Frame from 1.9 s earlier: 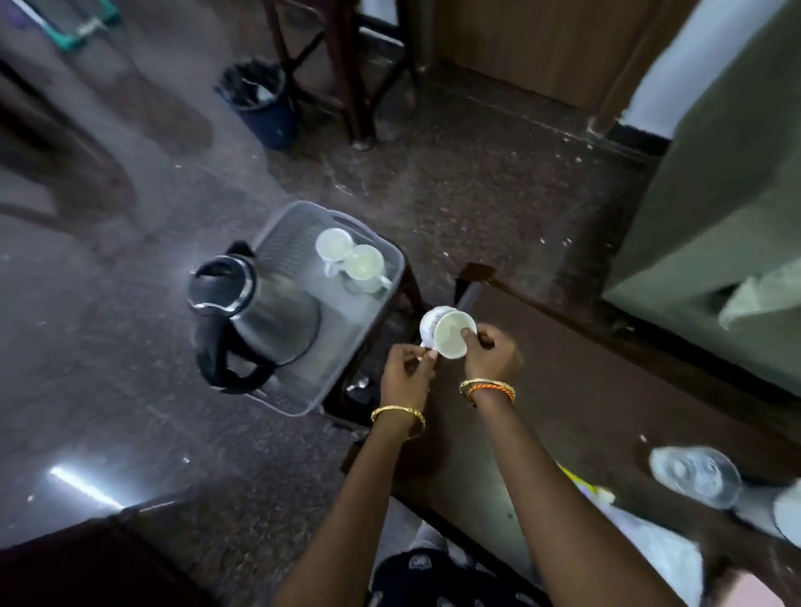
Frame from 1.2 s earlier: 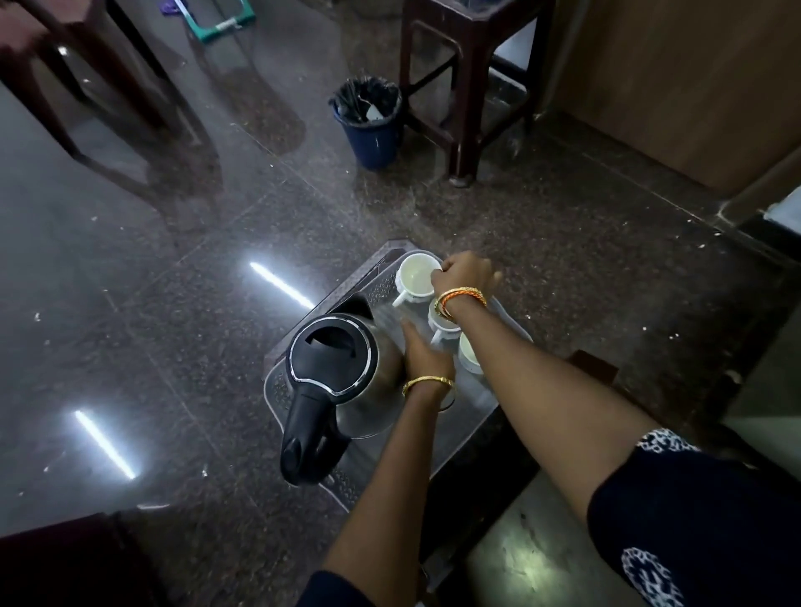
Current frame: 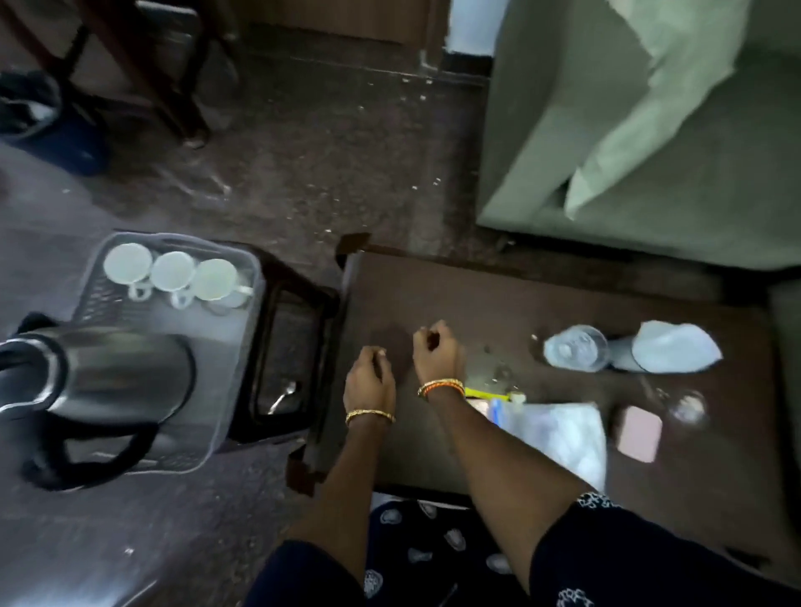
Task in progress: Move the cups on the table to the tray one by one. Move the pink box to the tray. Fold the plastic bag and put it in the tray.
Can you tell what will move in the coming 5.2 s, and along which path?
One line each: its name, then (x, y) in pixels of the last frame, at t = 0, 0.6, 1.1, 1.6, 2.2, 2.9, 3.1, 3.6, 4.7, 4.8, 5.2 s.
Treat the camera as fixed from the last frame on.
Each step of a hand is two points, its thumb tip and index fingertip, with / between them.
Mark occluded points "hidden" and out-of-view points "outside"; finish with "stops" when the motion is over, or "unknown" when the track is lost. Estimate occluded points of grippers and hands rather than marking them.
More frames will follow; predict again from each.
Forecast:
pink box: (638, 433) (638, 433) (642, 423) (572, 393) (292, 389) (193, 334) (202, 324) (217, 328) stops
pink box: (478, 408) (478, 408) (481, 404) (440, 401) (297, 419) hidden hidden hidden hidden hidden hidden
left hand: (380, 354)/(383, 355) (473, 426)/(457, 437) (467, 411)/(471, 419) (417, 411)/(412, 416) (259, 398)/(257, 409) (193, 312)/(193, 326) (208, 319)/(202, 322) (222, 329)/(208, 336) (400, 383)/(409, 399) (439, 406)/(445, 419) (521, 431)/(508, 421)
right hand: (420, 329)/(422, 342) (645, 455)/(640, 466) (636, 440)/(637, 444) (577, 412)/(583, 412) (327, 389)/(325, 385) (208, 345)/(206, 340) (210, 337)/(219, 333) (283, 346)/(277, 342) (426, 377)/(436, 380) (472, 392)/(477, 395) (594, 448)/(597, 456)

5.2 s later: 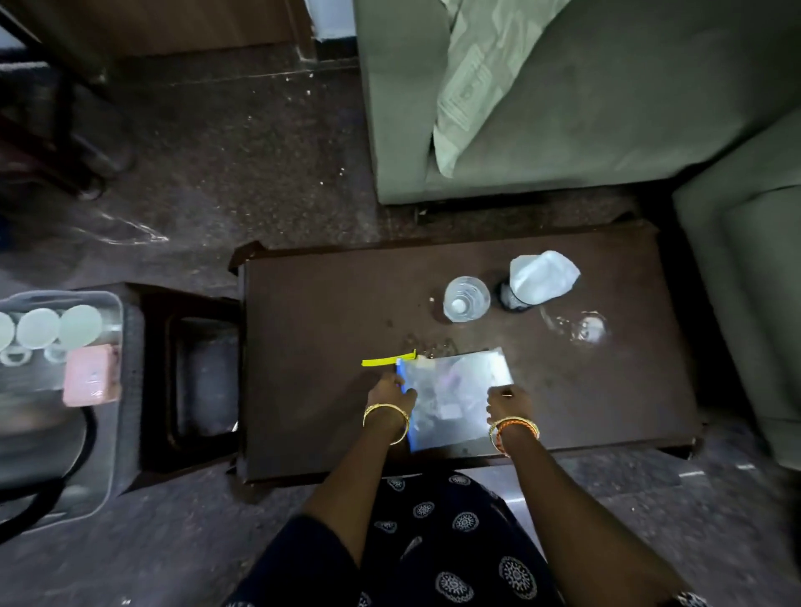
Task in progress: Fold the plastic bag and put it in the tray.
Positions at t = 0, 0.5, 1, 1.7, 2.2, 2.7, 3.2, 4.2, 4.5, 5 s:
clear zip plastic bag: (456, 398) (455, 399) (428, 372) (390, 398) (354, 394) (309, 381) (193, 376) (2, 348) outside (4, 350)
left hand: (411, 392)/(403, 386) (428, 401)/(416, 406) (414, 383)/(354, 340) (321, 367)/(308, 364) (326, 417)/(309, 379) (264, 397)/(252, 386) (132, 391)/(122, 399) outside/(21, 357) outside/(0, 359) outside/(12, 381)
right hand: (485, 389)/(487, 396) (455, 373)/(452, 344) (450, 375)/(445, 367) (435, 362)/(452, 332) (381, 416)/(389, 373) (330, 362)/(352, 352) (211, 400)/(220, 363) (11, 356)/(47, 337) outside/(48, 363) (33, 366)/(33, 370)

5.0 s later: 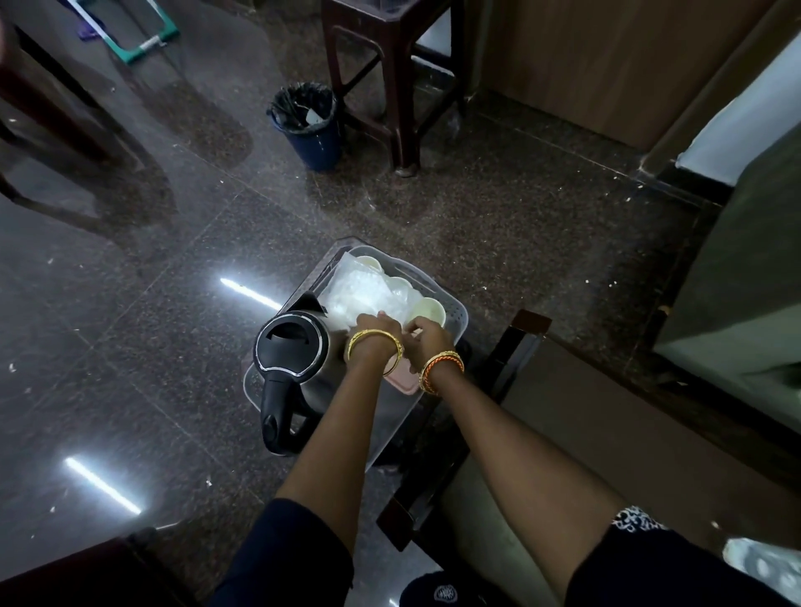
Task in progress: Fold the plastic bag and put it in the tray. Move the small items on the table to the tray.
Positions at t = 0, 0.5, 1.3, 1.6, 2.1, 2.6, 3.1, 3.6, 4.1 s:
small cream bottle: hidden (671, 589) (671, 589) (676, 597) (685, 600) (531, 546) (365, 428) (382, 415) (384, 413)
small purple bottle: outside outside outside outside outside (589, 551) (389, 409) (393, 398) (393, 398)
left hand: (380, 313)/(370, 330) (490, 427)/(480, 444) outside (678, 603)/(691, 586) outside/(690, 593) (544, 566)/(534, 550) (367, 434)/(356, 426) (380, 416)/(379, 413) (384, 414)/(382, 413)
right hand: (396, 334)/(400, 342) (533, 454)/(544, 479) outside outside outside (593, 568)/(598, 558) (392, 415)/(397, 407) (396, 390)/(399, 377) (393, 391)/(395, 380)

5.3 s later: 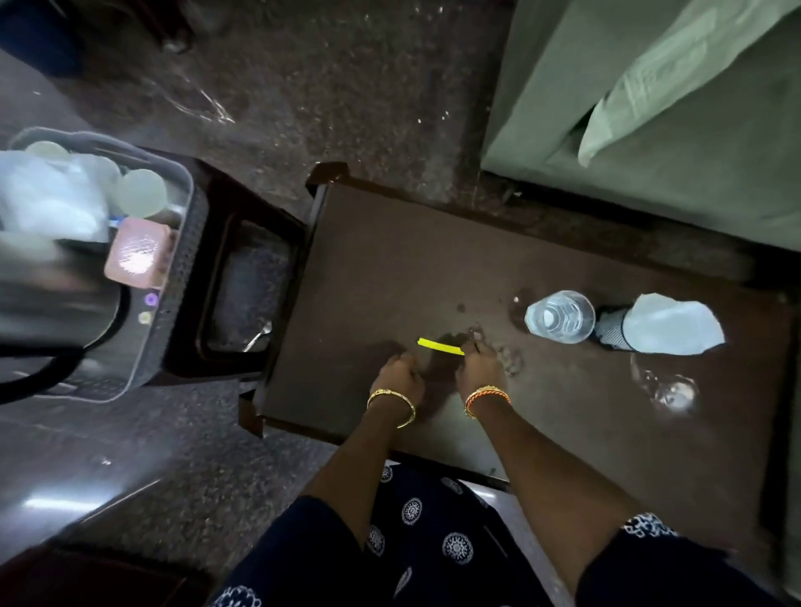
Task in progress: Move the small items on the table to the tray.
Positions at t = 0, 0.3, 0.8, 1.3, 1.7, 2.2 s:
yellow bag clip: (442, 347) (440, 348) (356, 365) (120, 360) (66, 346) (101, 345)
left hand: (412, 375)/(417, 365) (406, 373)/(415, 357) (334, 370)/(328, 368) (117, 379)/(96, 378) (84, 382)/(90, 381) (90, 387)/(99, 382)
right hand: (464, 367)/(466, 346) (462, 357)/(461, 346) (384, 374)/(371, 363) (147, 359)/(142, 350) (81, 327)/(89, 323) (110, 328)/(121, 321)

